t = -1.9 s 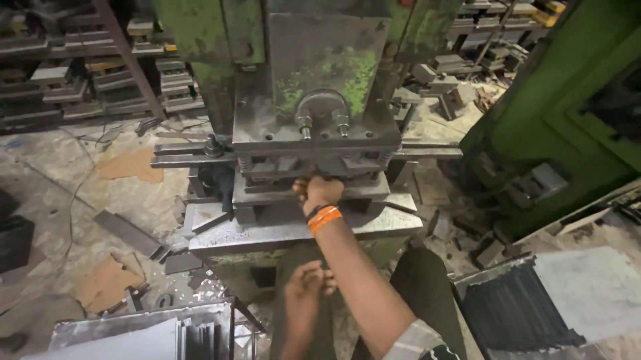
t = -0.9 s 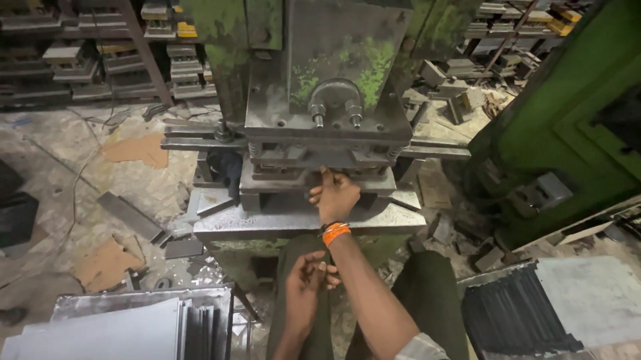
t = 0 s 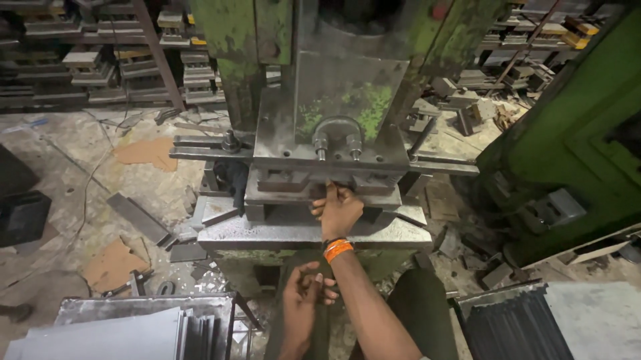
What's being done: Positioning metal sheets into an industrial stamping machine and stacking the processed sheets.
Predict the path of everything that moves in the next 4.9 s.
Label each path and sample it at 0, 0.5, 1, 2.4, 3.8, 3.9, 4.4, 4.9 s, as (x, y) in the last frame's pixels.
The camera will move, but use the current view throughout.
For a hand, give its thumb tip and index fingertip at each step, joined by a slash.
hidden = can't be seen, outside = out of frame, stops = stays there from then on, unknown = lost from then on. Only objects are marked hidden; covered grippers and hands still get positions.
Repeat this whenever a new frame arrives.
grey metal sheet: (330, 184) (325, 209) (310, 254) stops
grey metal sheet: (105, 340) (105, 340) (105, 340) outside (328, 172) (326, 169) (335, 170) (333, 172)
left hand: (319, 277)/(318, 266) (250, 267)/(247, 259) (265, 273)/(265, 269) outside (275, 225)/(289, 227) (288, 231)/(298, 232) (301, 247)/(308, 245) (298, 248)/(303, 242)
right hand: (332, 184)/(328, 195) (338, 234)/(333, 245) (321, 278)/(319, 297) (232, 330)/(232, 320) (328, 171)/(316, 182) (325, 170)/(319, 178) (334, 177)/(328, 189) (331, 180)/(323, 192)

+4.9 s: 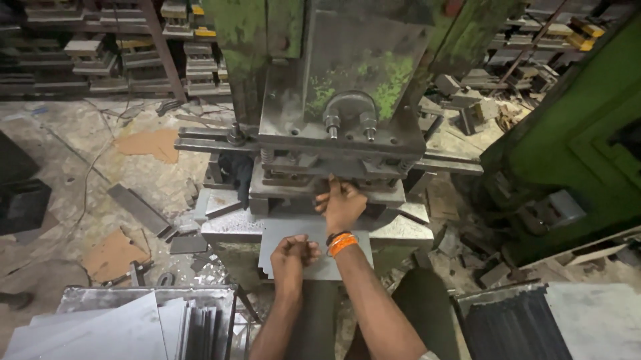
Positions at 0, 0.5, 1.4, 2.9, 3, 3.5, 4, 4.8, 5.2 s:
grey metal sheet: (338, 168) (334, 178) (312, 249) (311, 256) stops
grey metal sheet: (100, 332) (100, 332) (100, 332) (333, 206) (337, 208) (333, 168) (336, 170) (332, 170) (328, 179)
left hand: (300, 244)/(306, 238) (302, 239)/(305, 237) outside (258, 216)/(283, 220) (262, 227)/(285, 228) (296, 243)/(305, 245) (305, 244)/(310, 242) (299, 250)/(296, 242) (297, 250)/(295, 243)
right hand: (335, 177)/(327, 188) (333, 178)/(327, 189) (326, 268)/(325, 293) (355, 229)/(359, 230) (349, 234)/(354, 240) (331, 173)/(324, 180) (330, 179)/(326, 190) (329, 180)/(323, 192) (328, 181)/(320, 191)

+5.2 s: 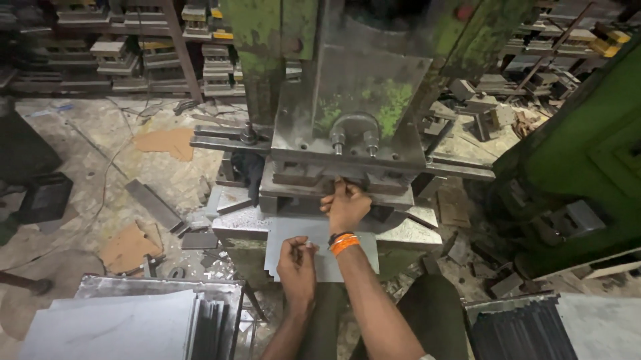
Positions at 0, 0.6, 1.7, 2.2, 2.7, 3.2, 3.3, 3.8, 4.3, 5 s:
grey metal sheet: (342, 178) (334, 224) (315, 266) stops
grey metal sheet: (115, 330) (115, 330) (185, 322) (336, 223) (339, 207) (342, 170) (344, 172) (344, 174) (341, 176) (339, 191)
left hand: (309, 247)/(307, 241) (172, 254)/(170, 248) outside (280, 248)/(281, 239) (282, 229)/(277, 218) (303, 244)/(308, 240) (304, 245)/(310, 239) (305, 252)/(312, 245) (310, 248)/(310, 241) (270, 244)/(269, 236)
right hand: (341, 180)/(333, 189) (339, 255)/(333, 259) (250, 320)/(244, 314) (375, 279)/(368, 266) (347, 233)/(344, 234) (347, 181)/(341, 181) (348, 180)/(341, 183) (344, 182)/(335, 196) (341, 186)/(333, 197) (344, 204)/(341, 209)

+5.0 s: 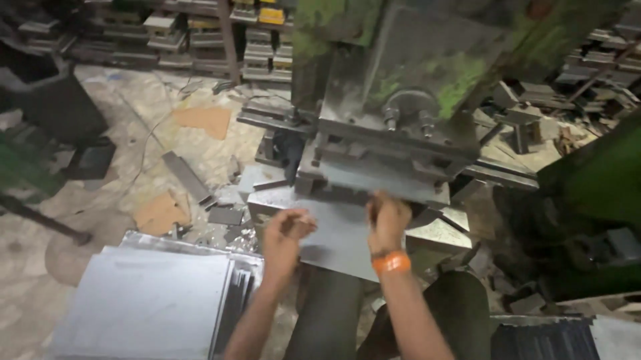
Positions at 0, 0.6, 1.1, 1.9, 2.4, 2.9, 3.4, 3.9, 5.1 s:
grey metal sheet: (379, 180) (345, 249) stops
grey metal sheet: (145, 305) (154, 305) (158, 312) (217, 293) (361, 217) (378, 164) (386, 163) (383, 164) (374, 196)
left hand: (307, 221)/(307, 214) (181, 284)/(133, 270) (125, 281)/(69, 270) (221, 274)/(197, 259) (310, 231)/(309, 220) (323, 216)/(335, 213) (334, 228)/(341, 227) (330, 230)/(339, 230) (233, 216)/(238, 214)
right hand: (380, 194)/(377, 198) (282, 299)/(272, 305) (229, 329)/(237, 304) (264, 317)/(276, 279) (389, 267)/(388, 241) (378, 173)/(373, 174) (387, 169)/(376, 181) (380, 176)/(371, 184) (374, 219)/(370, 228)

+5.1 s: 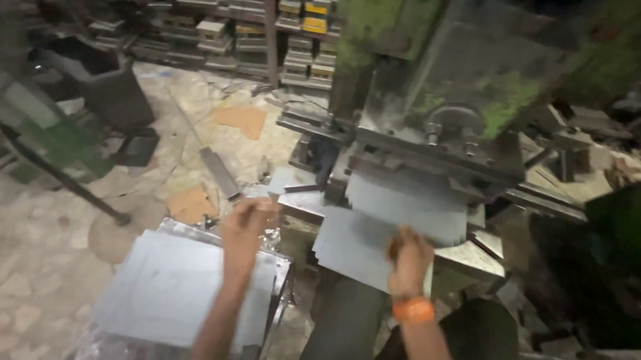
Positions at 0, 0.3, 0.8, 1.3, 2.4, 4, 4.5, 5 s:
grey metal sheet: (409, 205) (367, 253) (373, 251) stops
grey metal sheet: (180, 292) (193, 290) (253, 293) (208, 280) (293, 265) (433, 173) (429, 175) (413, 183)
grey metal sheet: hidden hidden hidden hidden (198, 285) (198, 285) (194, 293) (191, 300)
left hand: (268, 208)/(273, 206) (216, 273)/(171, 258) (195, 275)/(174, 264) (151, 270)/(142, 284) (245, 263)/(212, 245) (351, 235)/(359, 234) unknown
right hand: (404, 228)/(400, 237) (369, 282)/(369, 319) (310, 303)/(305, 292) (272, 290)/(272, 283) (364, 281)/(360, 265) (414, 184)/(404, 192) (408, 186)/(401, 192) (404, 186)/(398, 190)

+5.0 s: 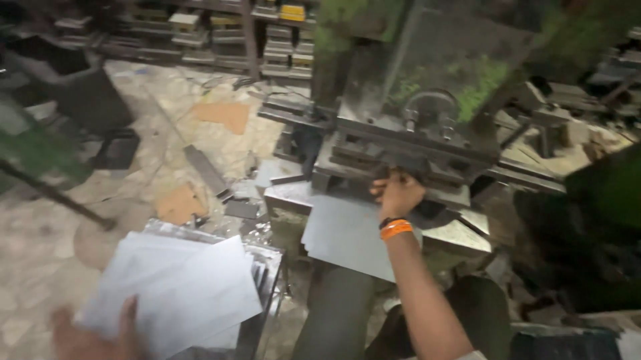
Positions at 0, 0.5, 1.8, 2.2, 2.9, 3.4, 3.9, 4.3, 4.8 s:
grey metal sheet: (403, 166) (401, 161) (385, 240) stops
grey metal sheet: (185, 298) (186, 300) (317, 240) (391, 208) (404, 159) (411, 161) (411, 161) (402, 167) (411, 173)
left hand: (139, 296)/(76, 301) (270, 232)/(244, 210) (282, 230)/(239, 204) (344, 217)/(349, 212) (367, 203)/(371, 209) (379, 224)/(385, 226) (378, 226)/(382, 229) (374, 225)/(379, 226) (272, 204)/(277, 199)
right hand: (395, 170)/(389, 175) (410, 168)/(405, 163) (385, 246)/(379, 238) (423, 257)/(420, 253) (399, 173)/(394, 168) (402, 171)/(396, 178) (406, 170)/(394, 180) (399, 171)/(393, 176) (395, 220)/(391, 221)

